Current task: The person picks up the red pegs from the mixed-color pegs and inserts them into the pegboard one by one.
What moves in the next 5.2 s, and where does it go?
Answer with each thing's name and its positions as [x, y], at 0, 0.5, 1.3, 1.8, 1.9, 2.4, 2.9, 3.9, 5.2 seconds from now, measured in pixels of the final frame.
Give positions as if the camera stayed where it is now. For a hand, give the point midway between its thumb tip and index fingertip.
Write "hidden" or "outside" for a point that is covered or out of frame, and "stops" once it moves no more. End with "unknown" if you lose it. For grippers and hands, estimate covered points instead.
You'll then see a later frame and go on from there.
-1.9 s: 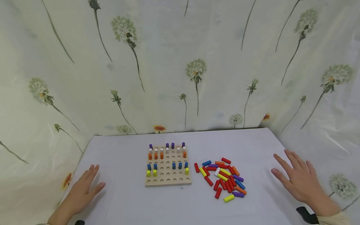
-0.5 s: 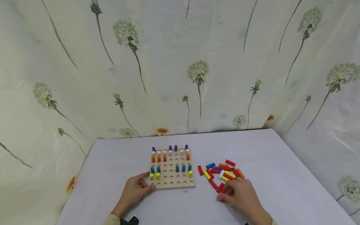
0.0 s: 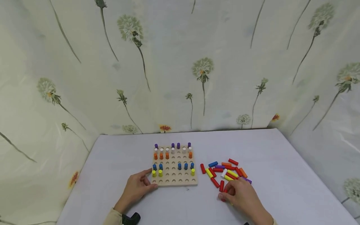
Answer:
red peg: [224, 197] [224, 196] [211, 177] [196, 169] [192, 170] [170, 176] [161, 177] [155, 181] hidden
right hand: [227, 191] [226, 190] [217, 170] [205, 164] [201, 164] [180, 170] [171, 171] [161, 175] [158, 175]

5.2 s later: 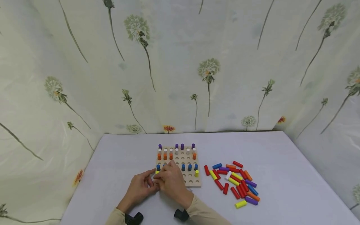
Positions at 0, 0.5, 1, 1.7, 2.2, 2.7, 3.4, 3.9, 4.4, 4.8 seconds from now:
red peg: [207, 170] [207, 170] [207, 170] [207, 170] [207, 170] [206, 172] [206, 174] [204, 166] [195, 167] [186, 167]
right hand: [162, 176] [169, 174] [196, 166] [212, 168] [210, 170] [209, 170] [212, 168] [211, 162] [203, 163] [194, 163]

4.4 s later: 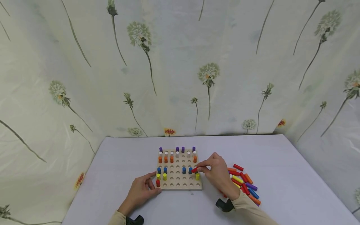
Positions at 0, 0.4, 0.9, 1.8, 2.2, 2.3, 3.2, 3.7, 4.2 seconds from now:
red peg: [196, 170] [186, 169] [174, 176] [166, 184] stops
right hand: [204, 165] [195, 166] [182, 171] [172, 179] [170, 179] [170, 179] [169, 180] [177, 180] [208, 177]

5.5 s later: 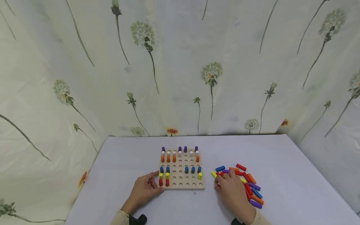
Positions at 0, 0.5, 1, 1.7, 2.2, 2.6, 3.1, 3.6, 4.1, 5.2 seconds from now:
red peg: hidden hidden [207, 178] [187, 179] [178, 182] [175, 184] [174, 184] hidden hidden [174, 183]
right hand: [221, 184] [220, 181] [213, 173] [195, 174] [185, 178] [183, 179] [179, 179] [179, 179] [178, 179] [223, 162]

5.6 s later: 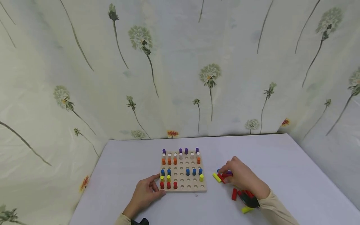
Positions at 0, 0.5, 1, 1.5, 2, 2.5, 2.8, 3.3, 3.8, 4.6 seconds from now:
red peg: [222, 178] [222, 179] [220, 178] [217, 179] [219, 175] [215, 177] [211, 175] [197, 177] [186, 182] [182, 185]
yellow peg: [217, 178] [217, 178] [217, 178] [209, 183] stops
right hand: [227, 176] [225, 179] [224, 178] [221, 178] [222, 174] [220, 170] [217, 169] [205, 173] [194, 177] [186, 182]

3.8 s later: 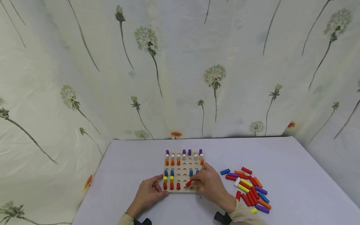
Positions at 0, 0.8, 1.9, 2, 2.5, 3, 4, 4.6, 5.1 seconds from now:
red peg: [231, 178] [231, 178] [231, 178] [231, 178] hidden hidden [228, 179] [223, 179] [219, 176]
right hand: [197, 178] [189, 183] [189, 182] [189, 182] [210, 171] [231, 173] [229, 179] [227, 174] [226, 172]

